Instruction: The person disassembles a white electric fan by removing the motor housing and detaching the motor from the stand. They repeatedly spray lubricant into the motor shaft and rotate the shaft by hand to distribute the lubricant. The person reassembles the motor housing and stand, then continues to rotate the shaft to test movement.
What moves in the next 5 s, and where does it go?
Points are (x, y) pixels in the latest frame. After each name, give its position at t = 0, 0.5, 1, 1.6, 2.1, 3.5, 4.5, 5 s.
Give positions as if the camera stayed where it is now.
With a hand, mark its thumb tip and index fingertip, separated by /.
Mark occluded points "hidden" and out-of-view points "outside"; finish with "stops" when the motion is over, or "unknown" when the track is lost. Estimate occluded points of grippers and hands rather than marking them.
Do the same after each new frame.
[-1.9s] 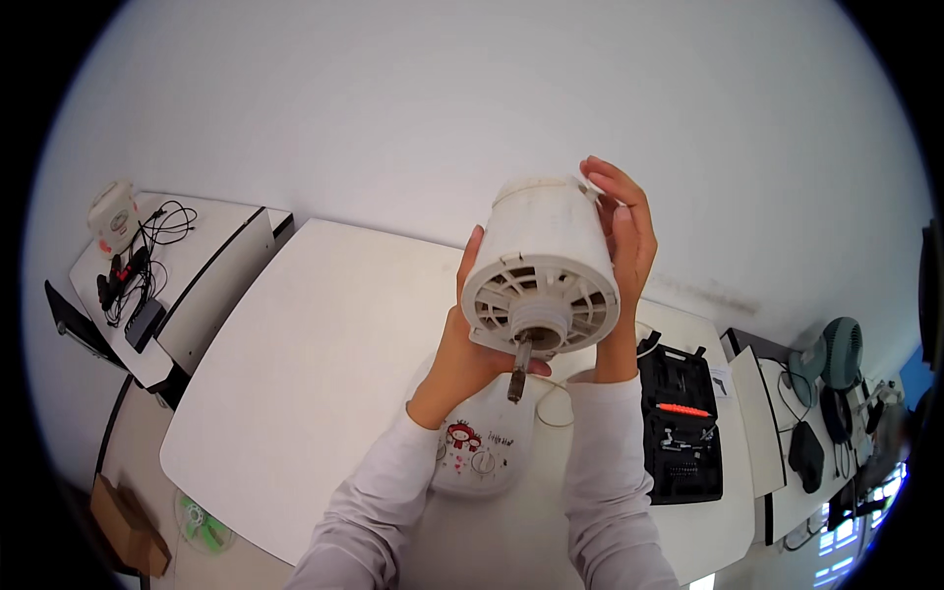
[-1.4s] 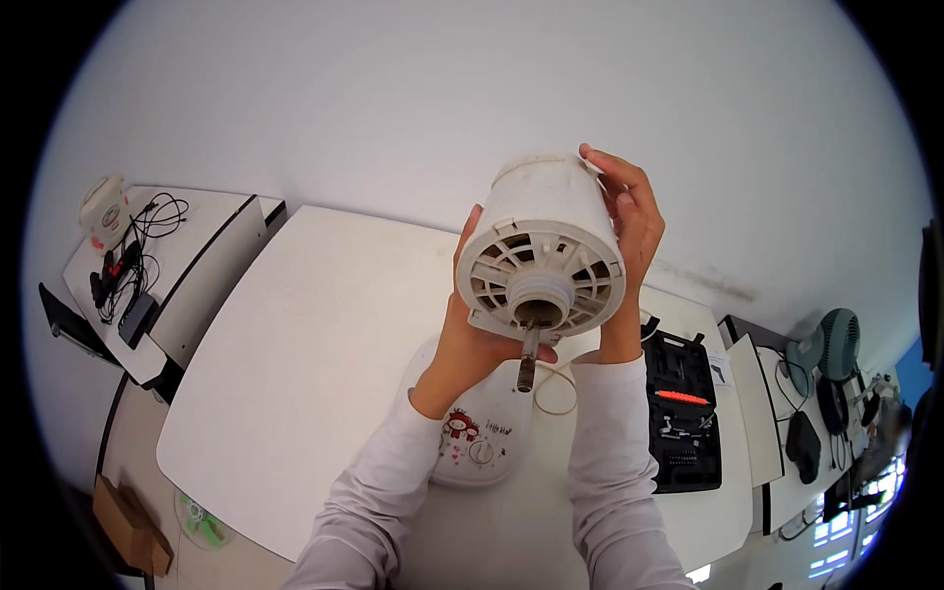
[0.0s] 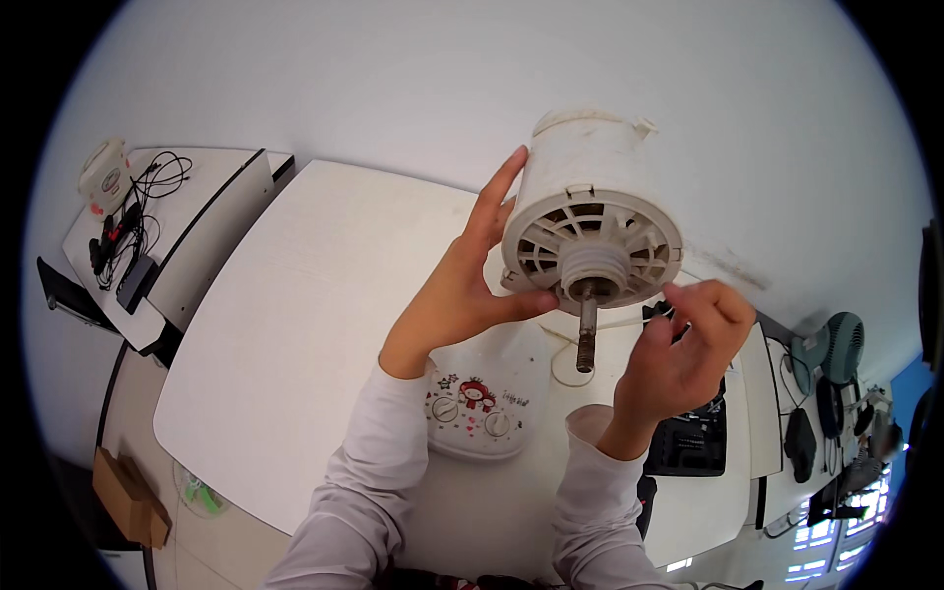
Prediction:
left hand: (557, 308)/(513, 151) (539, 286)/(518, 189) (559, 346)/(537, 177) (584, 423)/(549, 155) (587, 422)/(549, 153) (544, 328)/(524, 186) (533, 313)/(521, 181) (542, 314)/(516, 176)
right hand: (645, 306)/(669, 287) (576, 302)/(621, 262) (574, 296)/(616, 255) (569, 305)/(607, 265) (574, 304)/(611, 265) (612, 327)/(741, 282) (546, 320)/(579, 261) (549, 320)/(585, 255)

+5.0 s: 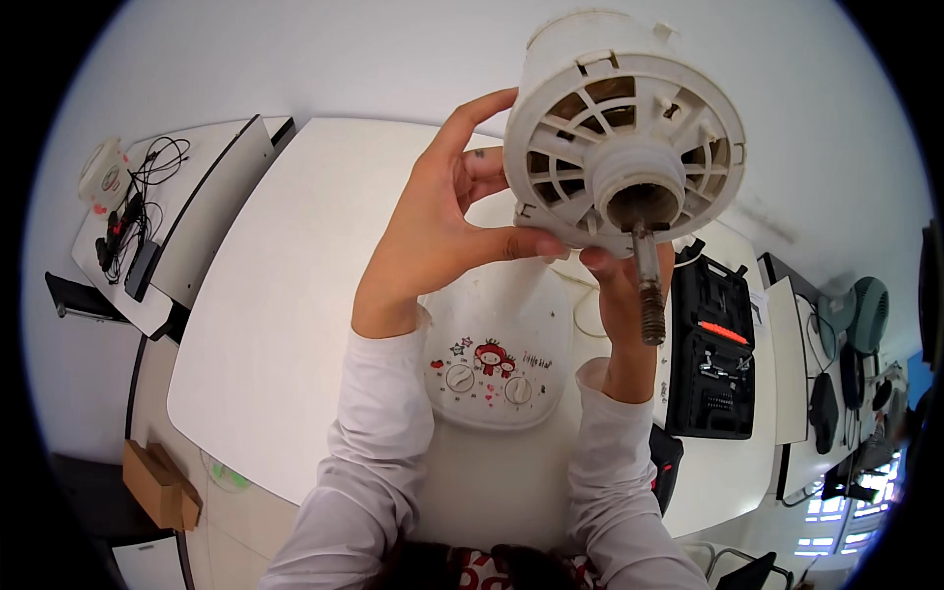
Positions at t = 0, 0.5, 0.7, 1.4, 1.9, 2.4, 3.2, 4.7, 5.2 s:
white fan motor head: (622, 130) (625, 121) (624, 115) (585, 110) (578, 117) (524, 106) (492, 92) (486, 33) outside
white fan stand with cartoon base: (501, 317) (507, 316) (506, 317) (521, 314) (501, 318) (504, 325) (496, 329) (490, 330) (488, 334)
left hand: (560, 253)/(522, 95) (567, 241)/(522, 89) (562, 238)/(524, 86) (555, 235)/(500, 97) (535, 250)/(490, 96) (543, 268)/(526, 188) (559, 239)/(554, 171) (539, 227)/(532, 108) (504, 188)/(528, 37)
right hand: (570, 261)/(609, 186) (572, 243)/(604, 186) (572, 244)/(607, 180) (537, 255)/(587, 155) (512, 274)/(561, 171) (477, 264)/(528, 180) (444, 260)/(517, 188) (463, 241)/(503, 207) (460, 239)/(506, 199)

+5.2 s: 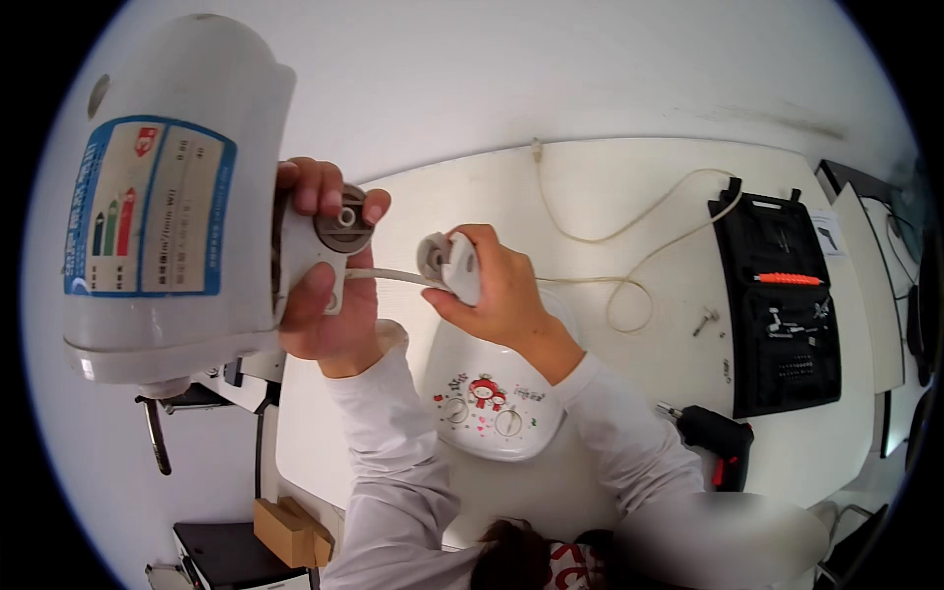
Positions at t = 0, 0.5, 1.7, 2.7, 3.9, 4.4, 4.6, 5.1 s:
white fan motor head: (180, 206) (175, 142) (178, 311) (144, 309) (257, 225) (270, 202) (274, 185) (291, 167)
white fan stand with cartoon base: (490, 361) (487, 364) (475, 419) (420, 356) (474, 375) (475, 372) (476, 374) (484, 374)
left hand: (331, 292)/(292, 169) (341, 186)/(306, 89) (260, 338)/(212, 186) (210, 479)/(154, 384) (380, 313)/(374, 216) (375, 307)/(384, 211) (373, 305)/(388, 206) (370, 299)/(394, 207)
right hand: (421, 292)/(455, 238) (408, 306)/(439, 243) (466, 367)/(455, 270) (434, 403)/(392, 339) (426, 338)/(430, 264) stops

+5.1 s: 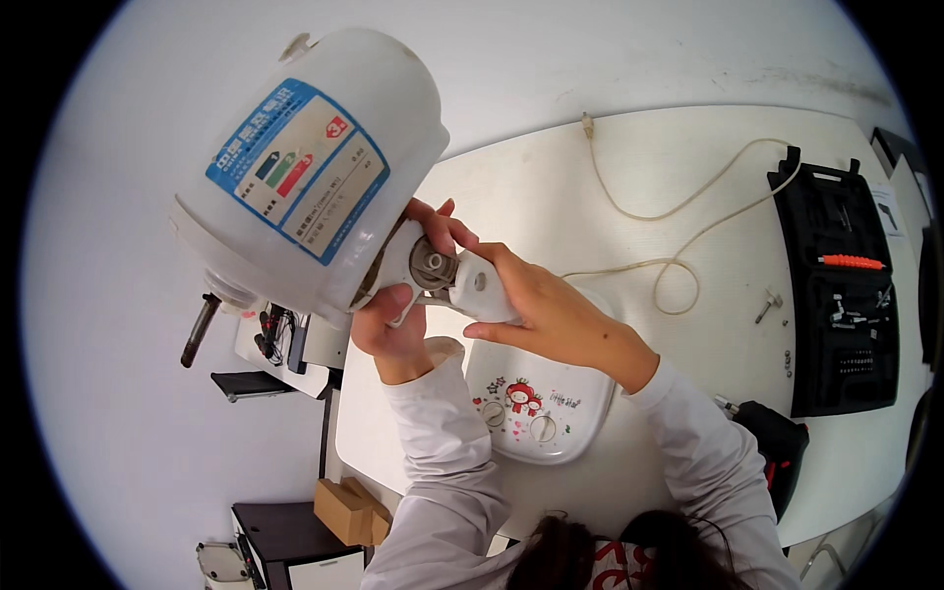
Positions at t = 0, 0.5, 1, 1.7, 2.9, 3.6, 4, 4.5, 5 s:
white fan motor head: (310, 177) (305, 180) (320, 162) (305, 205) (351, 222) (349, 226) (339, 224) (311, 280) (328, 261)
white fan stand with cartoon base: (531, 369) (534, 367) (535, 370) (534, 365) (532, 369) (536, 371) (551, 379) (562, 384) (552, 382)
left hand: (403, 301)/(424, 203) (393, 304)/(418, 201) (378, 291)/(419, 206) (422, 320)/(410, 214) (453, 314)/(405, 228) (429, 376)/(444, 236) (424, 366)/(410, 291) (422, 373)/(379, 328) (440, 356)/(415, 323)

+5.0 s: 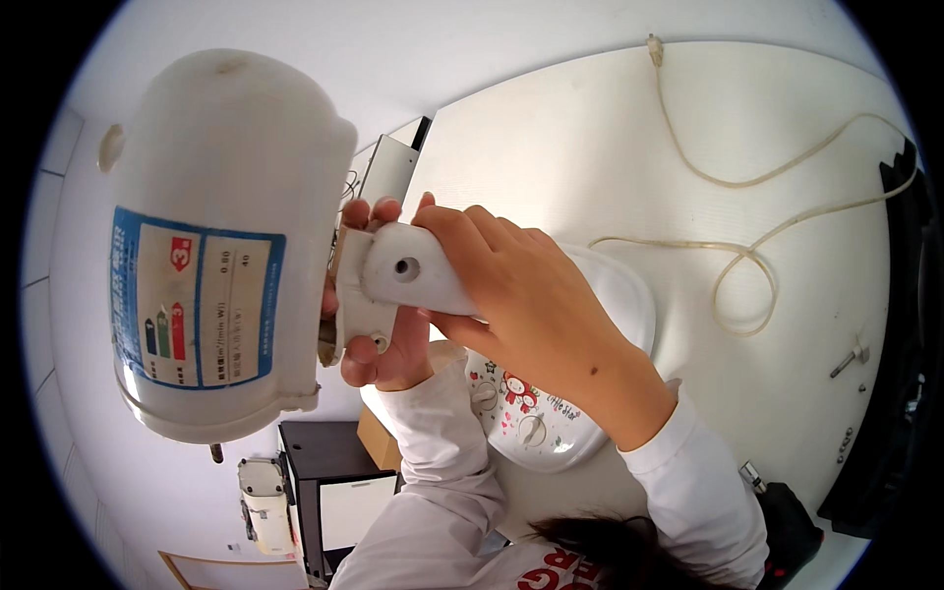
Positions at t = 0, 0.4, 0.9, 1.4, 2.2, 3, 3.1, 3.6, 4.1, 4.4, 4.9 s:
white fan motor head: (229, 251) (233, 243) (228, 228) (236, 229) (292, 211) (327, 183) (339, 174) (322, 209) (328, 207) (326, 218) (318, 228)
white fan stand with cartoon base: (534, 398) (531, 404) (534, 392) (535, 393) (521, 388) (509, 325) (533, 314) (527, 372) (527, 383) (522, 390) (511, 414)
left hand: (373, 353)/(334, 316) (361, 285)/(336, 253) (352, 299)/(332, 262) (361, 302)/(344, 261) (384, 285)/(392, 216) (423, 264)/(394, 192) (427, 236)/(410, 176) (426, 234)/(417, 168) (432, 253)/(422, 184) (425, 262)/(414, 194) (438, 278)/(428, 207)
right hand: (451, 306)/(437, 226) (447, 307)/(438, 229) (447, 315)/(443, 230) (444, 311)/(442, 228) (460, 312)/(453, 219) (340, 293)/(325, 31) (349, 296)/(294, 53) (333, 337)/(230, 196) (334, 337)/(256, 125) (341, 342)/(266, 136) (320, 346)/(240, 161)

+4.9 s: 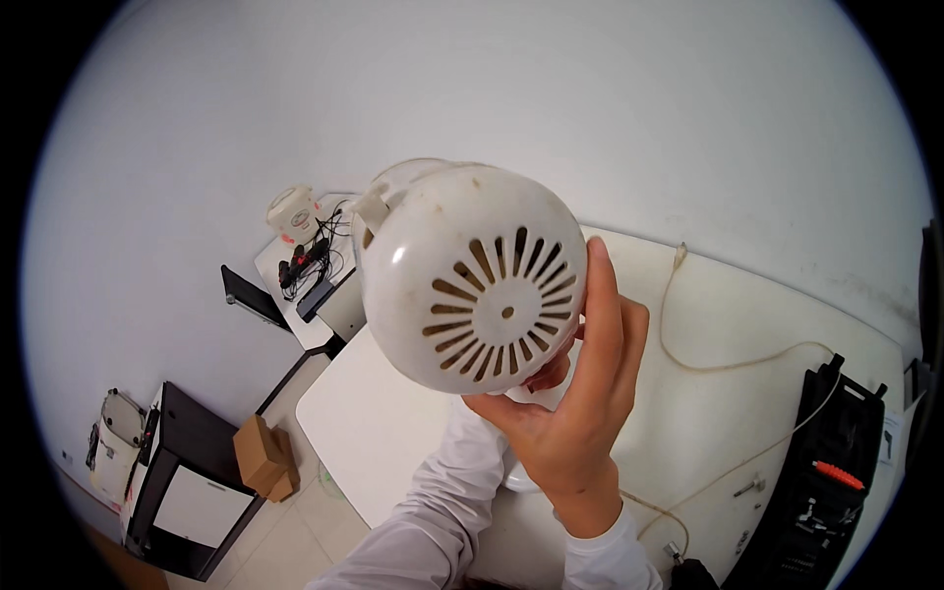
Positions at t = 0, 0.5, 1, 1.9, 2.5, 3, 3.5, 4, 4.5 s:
white fan motor head: (470, 274) (453, 270) (431, 277) (460, 286) (510, 282) (546, 209) (483, 235) (377, 199) (432, 192)
white fan stand with cartoon base: (519, 472) (522, 400) (503, 403) (512, 476) (519, 462) (545, 400) (519, 380) (523, 360) (535, 350)
left hand: (500, 354)/(521, 302) (521, 428)/(551, 373) (528, 481)/(562, 433) (641, 346)/(673, 301) (528, 328)/(561, 282) (512, 302)/(550, 260) (476, 271)/(534, 241) (420, 261)/(445, 242) (441, 263)/(478, 217)
right hand: (457, 365)/(593, 242) (472, 371)/(591, 226) (466, 361)/(567, 233) (420, 383)/(587, 280) (455, 386)/(634, 261) (600, 286)/(627, 239) (546, 226)/(558, 202) (468, 180)/(495, 179) (478, 176)/(501, 176)

